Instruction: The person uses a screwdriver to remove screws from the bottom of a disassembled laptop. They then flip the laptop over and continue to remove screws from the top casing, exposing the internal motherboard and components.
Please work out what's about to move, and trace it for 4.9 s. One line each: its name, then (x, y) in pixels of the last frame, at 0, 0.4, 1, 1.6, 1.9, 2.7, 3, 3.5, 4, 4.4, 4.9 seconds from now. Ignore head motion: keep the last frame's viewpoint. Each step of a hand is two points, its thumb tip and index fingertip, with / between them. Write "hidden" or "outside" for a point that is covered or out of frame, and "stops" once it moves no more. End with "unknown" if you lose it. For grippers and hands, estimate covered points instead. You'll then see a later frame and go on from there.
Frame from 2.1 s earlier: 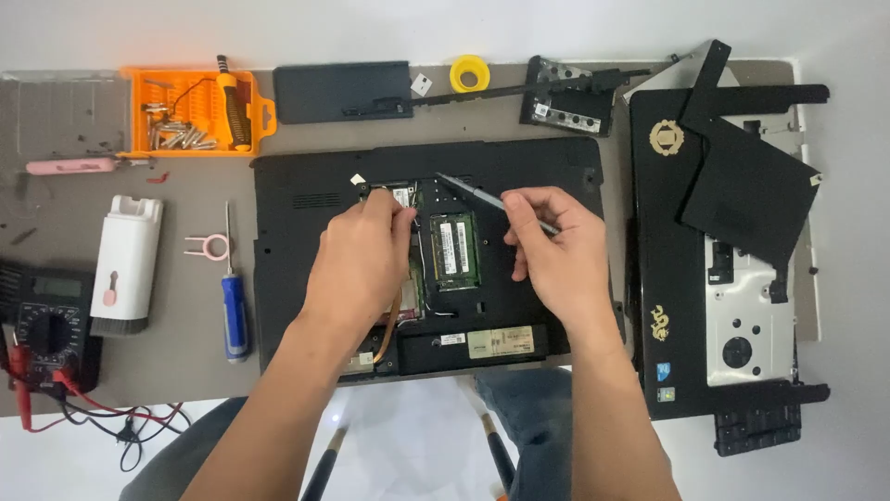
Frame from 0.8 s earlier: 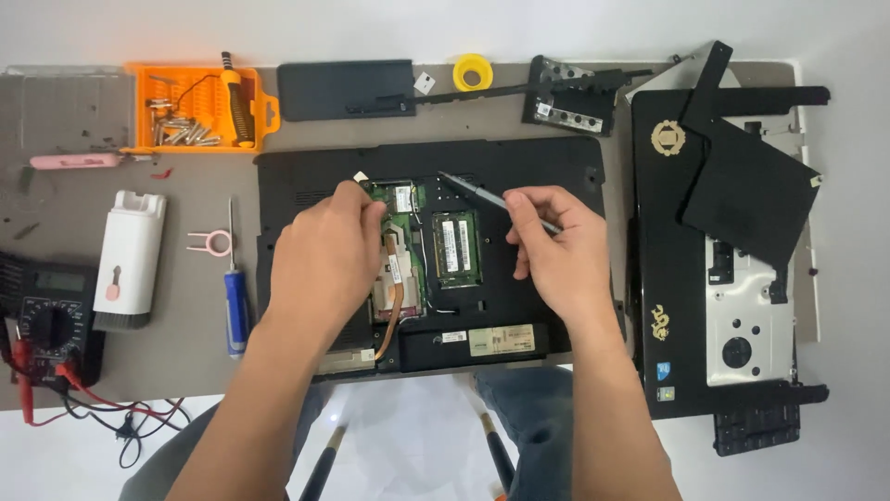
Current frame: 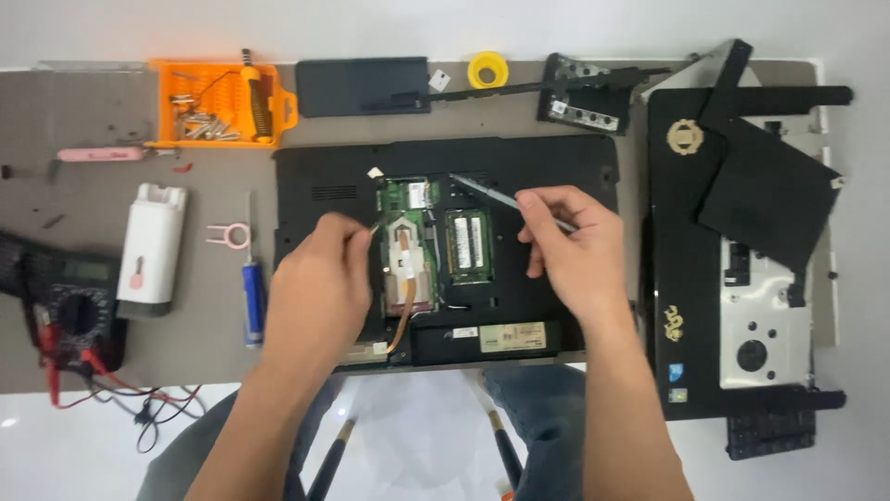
blue-handled screwdriver: (252, 270) (252, 270) (252, 270) (252, 270) (252, 270) (325, 214) (356, 228) (485, 182) (462, 224) stops
slim grey precision screwdriver: (513, 203) (485, 247) (484, 228) (507, 173) (521, 169) (547, 182) (532, 173) stops
metal tweezers: (373, 227) (343, 228) (331, 235) (264, 216) (275, 227) (275, 227) (275, 227) hidden hidden hidden hidden
left hand: (358, 232)/(360, 241) (327, 231)/(335, 236) (325, 223)/(331, 233) (258, 215)/(250, 213) (264, 294)/(229, 307) (297, 241)/(347, 251) (407, 260)/(399, 258) (295, 212)/(296, 212) (249, 206)/(224, 175) (264, 207)/(245, 179) (259, 209)/(240, 178)
right hand: (527, 200)/(518, 199) (492, 244)/(486, 237) (472, 208)/(474, 226) (522, 185)/(510, 185) (529, 179)/(517, 177) (548, 202)/(555, 178) (483, 217)/(480, 199) (551, 186)/(541, 206) (502, 211)/(517, 228) stops

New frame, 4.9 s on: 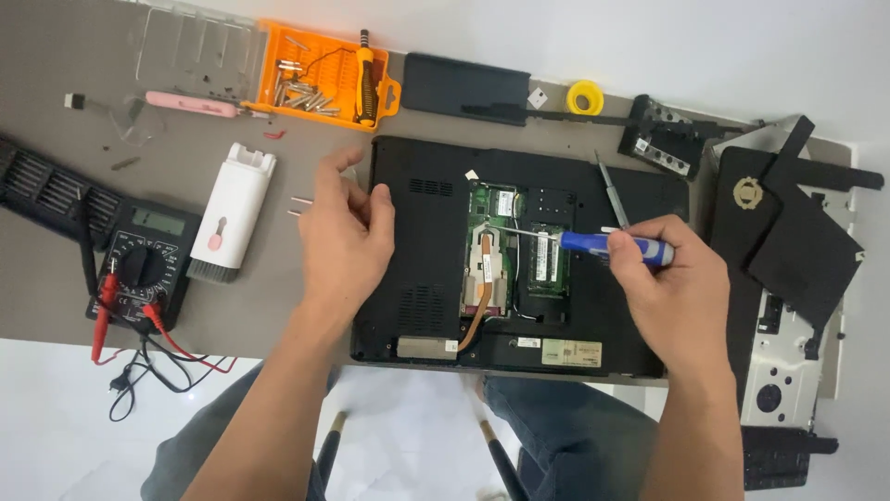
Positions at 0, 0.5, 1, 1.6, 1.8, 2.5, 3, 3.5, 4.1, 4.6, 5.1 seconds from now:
blue-handled screwdriver: (565, 239) (565, 238) (539, 213) (525, 205) (522, 205) (512, 205) (541, 219) (567, 230) (547, 290) (526, 257) (624, 271)
left hand: (377, 194)/(362, 160) (382, 194)/(362, 158) (380, 193)/(366, 161) (383, 194)/(367, 165) (383, 193)/(369, 165) (384, 193)/(371, 167) (385, 193)/(373, 170) (388, 194)/(385, 183) (471, 226)/(493, 275) (462, 217)/(464, 235) (368, 171)/(394, 195)
right hand: (615, 236)/(618, 252) (608, 238)/(615, 251) (550, 189)/(584, 201) (539, 206)/(525, 148) (488, 189)/(497, 133) (537, 226)/(481, 154) (498, 220)/(522, 125) (611, 181)/(619, 204) (600, 236)/(590, 255) (694, 244)/(567, 266) (711, 248)/(714, 281)

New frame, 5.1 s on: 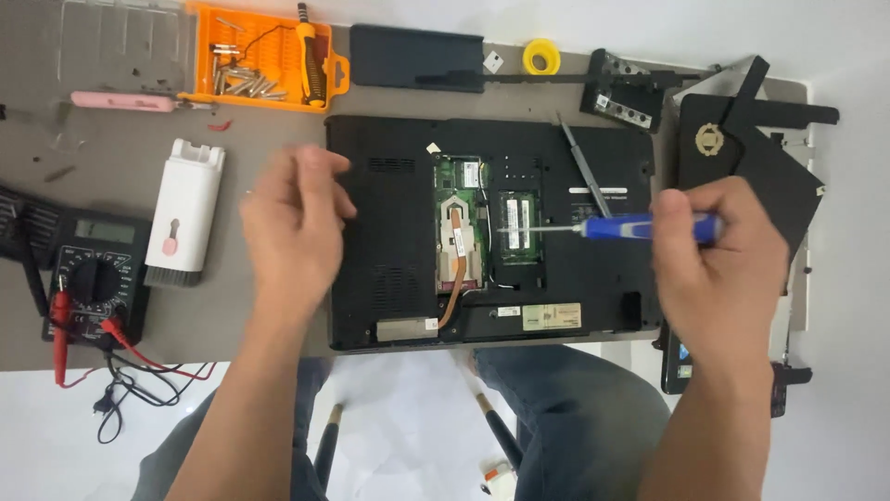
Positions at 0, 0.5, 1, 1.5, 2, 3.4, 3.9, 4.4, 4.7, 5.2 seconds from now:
blue-handled screwdriver: (590, 228) (559, 235) (547, 237) (515, 245) (508, 238) (508, 250) (505, 240) (503, 245) (521, 235) (493, 252)
left hand: (311, 150)/(346, 174) (344, 162)/(345, 163) (347, 164)/(350, 167) (349, 161)/(352, 169) (351, 171)/(357, 171) (357, 176)/(360, 173) stops
right hand: (669, 194)/(675, 226) (615, 199)/(624, 229) (594, 209)/(610, 228) (500, 269)/(568, 251) (543, 260)/(515, 212) (524, 278)/(509, 214) (498, 258)/(508, 217) (536, 270)/(485, 207) (541, 242)/(529, 221) (523, 254)/(515, 248)

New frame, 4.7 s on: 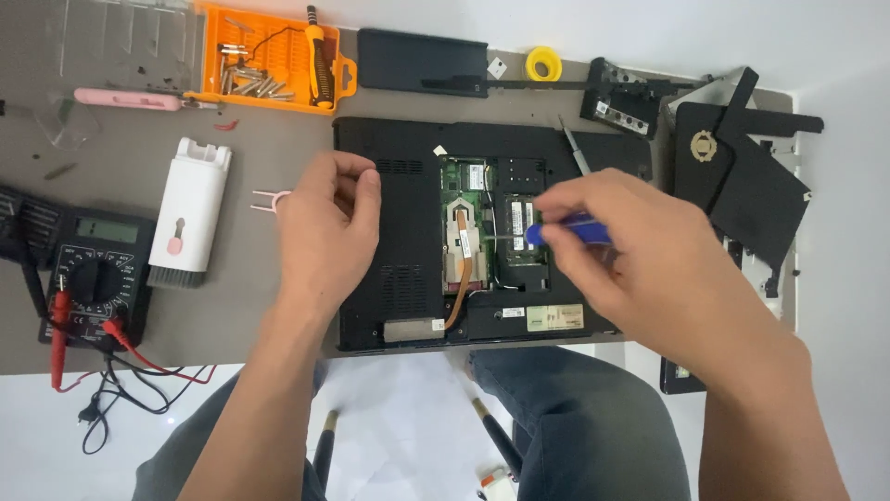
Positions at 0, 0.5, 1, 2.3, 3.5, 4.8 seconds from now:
blue-handled screwdriver: (537, 234) (508, 250) (508, 250) (468, 255) (492, 251) (558, 258)
right hand: (557, 240)/(545, 220) (538, 252)/(529, 247) (539, 251)/(528, 243) (466, 291)/(447, 213) (506, 272)/(516, 205) (588, 250)/(601, 212)

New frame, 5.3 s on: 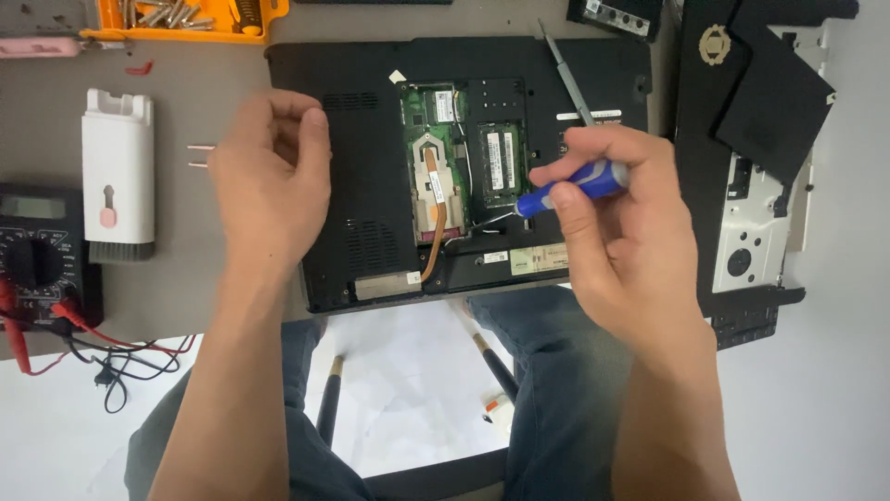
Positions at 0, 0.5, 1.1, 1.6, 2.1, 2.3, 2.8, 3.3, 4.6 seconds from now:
blue-handled screwdriver: (526, 205) (525, 207) (520, 209) (522, 207) (528, 200) (526, 202) (498, 240) (500, 228) (475, 246)
right hand: (563, 191)/(575, 143) (562, 193)/(572, 146) (553, 194)/(561, 150) (558, 189)/(569, 145) (560, 177)/(578, 135) (560, 181)/(572, 141) (516, 268)/(486, 177) (518, 250)/(510, 201) (479, 264)/(461, 204)

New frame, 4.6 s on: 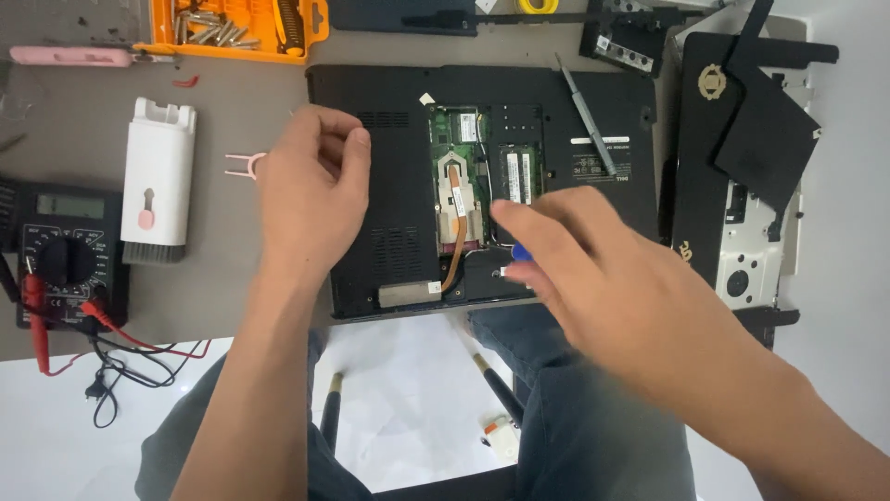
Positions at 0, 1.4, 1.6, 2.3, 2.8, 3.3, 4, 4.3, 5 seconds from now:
blue-handled screwdriver: (520, 252) (536, 234) (513, 249) (515, 246) (507, 247) (476, 238) (478, 242) (479, 243) (482, 254)
right hand: (522, 269)/(509, 213) (600, 248)/(553, 230) (569, 263)/(527, 252) (562, 252)/(528, 251) (551, 270)/(517, 246) (468, 249)/(474, 209) (497, 251)/(453, 244) (460, 256)/(516, 233) (457, 285)/(533, 264)

